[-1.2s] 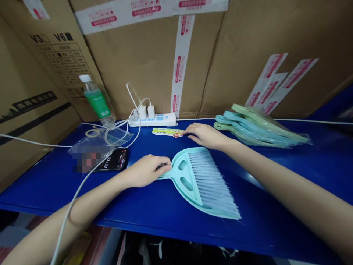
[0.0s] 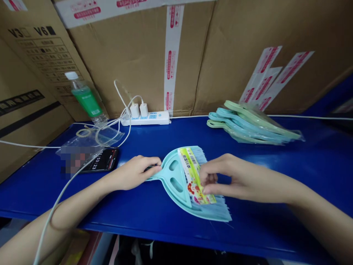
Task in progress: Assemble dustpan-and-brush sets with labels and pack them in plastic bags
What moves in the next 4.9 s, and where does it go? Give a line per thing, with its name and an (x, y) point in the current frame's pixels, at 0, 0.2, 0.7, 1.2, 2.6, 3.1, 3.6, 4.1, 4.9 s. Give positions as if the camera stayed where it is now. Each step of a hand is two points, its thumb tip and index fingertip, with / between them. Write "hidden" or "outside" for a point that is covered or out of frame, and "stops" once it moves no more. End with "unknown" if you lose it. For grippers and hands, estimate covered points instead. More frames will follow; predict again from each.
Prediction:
light blue dustpan and brush set: (189, 181) (189, 181) (189, 182) (190, 182) (189, 183) (190, 183) (190, 184) (192, 191) (187, 175)
yellow printed label card: (195, 175) (197, 179) (199, 181) (200, 183) (200, 182) (201, 183) (200, 182) (203, 191) (197, 174)
left hand: (163, 167)/(156, 176) (164, 168)/(157, 177) (163, 167)/(156, 176) (163, 168)/(156, 177) (162, 168)/(157, 177) (162, 169)/(157, 178) (162, 170)/(159, 179) (164, 171)/(162, 180) (159, 161)/(158, 170)
right hand: (198, 188)/(209, 196) (195, 191)/(179, 159) (196, 201)/(183, 156) (197, 185)/(183, 154) (194, 180)/(184, 155) (194, 177)/(187, 152) (196, 153)/(189, 148) (193, 151)/(192, 158) (193, 156)/(185, 144)

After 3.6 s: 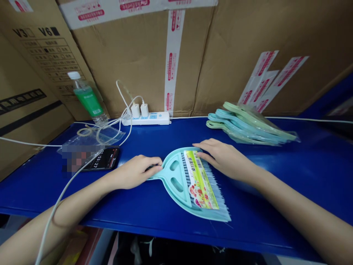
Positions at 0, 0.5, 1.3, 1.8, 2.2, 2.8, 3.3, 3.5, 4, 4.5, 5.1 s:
light blue dustpan and brush set: (189, 182) (191, 188) (186, 173) (184, 173) (183, 174) (183, 174) (183, 174) (183, 174) (184, 174) (184, 174) (188, 170)
yellow printed label card: (200, 181) (202, 189) (196, 172) (195, 173) (196, 174) (193, 174) (193, 174) (193, 174) (193, 174) (194, 174) (199, 170)
clear plastic bag: (91, 141) (91, 141) (91, 141) (91, 141) (91, 141) (91, 141) (91, 141) (91, 141) (89, 142) (89, 143) (105, 149)
left hand: (162, 168)/(159, 177) (165, 169)/(162, 178) (159, 159)/(158, 168) (156, 158)/(155, 166) (156, 159)/(155, 165) (156, 160)/(154, 166) (155, 159)/(153, 163) (155, 159)/(152, 162) (122, 146)/(123, 150) (118, 148)/(119, 153) (130, 156)/(134, 163)
right hand: (196, 152)/(189, 148) (192, 150)/(191, 158) (193, 155)/(185, 143) (192, 155)/(182, 143) (192, 155)/(181, 143) (191, 158)/(182, 150) (193, 146)/(187, 134) (193, 149)/(186, 135) (191, 154)/(183, 139) (191, 157)/(181, 144) (195, 153)/(185, 141)

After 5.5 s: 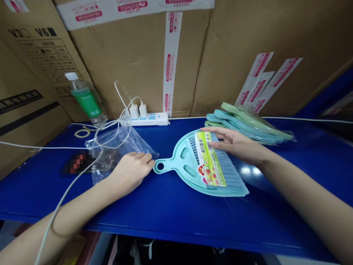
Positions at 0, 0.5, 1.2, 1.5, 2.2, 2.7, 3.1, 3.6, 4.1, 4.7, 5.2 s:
light blue dustpan and brush set: (202, 163) (199, 155) (197, 155) (198, 154) (204, 144) (203, 153) (203, 157) (195, 164) (191, 165) (187, 173) (187, 173)
yellow printed label card: (210, 160) (207, 151) (205, 152) (206, 151) (215, 141) (212, 150) (210, 154) (203, 160) (197, 162) (197, 172) (200, 175)
clear plastic bag: (119, 151) (128, 156) (140, 162) (145, 164) (145, 171) (146, 172) (146, 171) (145, 174) (148, 177) stops
left hand: (143, 165)/(145, 171) (155, 178)/(152, 184) (163, 191)/(160, 195) (164, 194)/(172, 194) (156, 172)/(160, 174) (158, 171)/(158, 174) (159, 169)/(157, 172) (166, 175)/(162, 177) (167, 176)/(165, 179) stops
right hand: (205, 143)/(194, 131) (209, 136)/(201, 126) (207, 136)/(200, 127) (208, 136)/(200, 126) (218, 127)/(212, 116) (213, 135)/(204, 125) (210, 138)/(202, 129) (203, 143)/(193, 133) (199, 146)/(189, 135) (194, 153)/(185, 143) (193, 155)/(183, 146)

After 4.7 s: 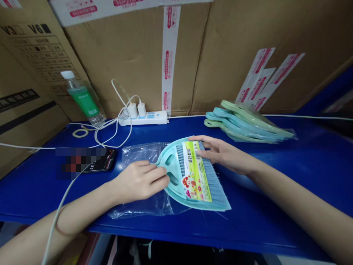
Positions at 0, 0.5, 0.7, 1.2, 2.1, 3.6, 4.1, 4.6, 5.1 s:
right hand: (192, 153)/(184, 142) (192, 155)/(182, 145) (191, 157)/(182, 146) (190, 154)/(188, 150) (191, 153)/(182, 143) (191, 151)/(182, 137) (190, 157)/(181, 144) stops

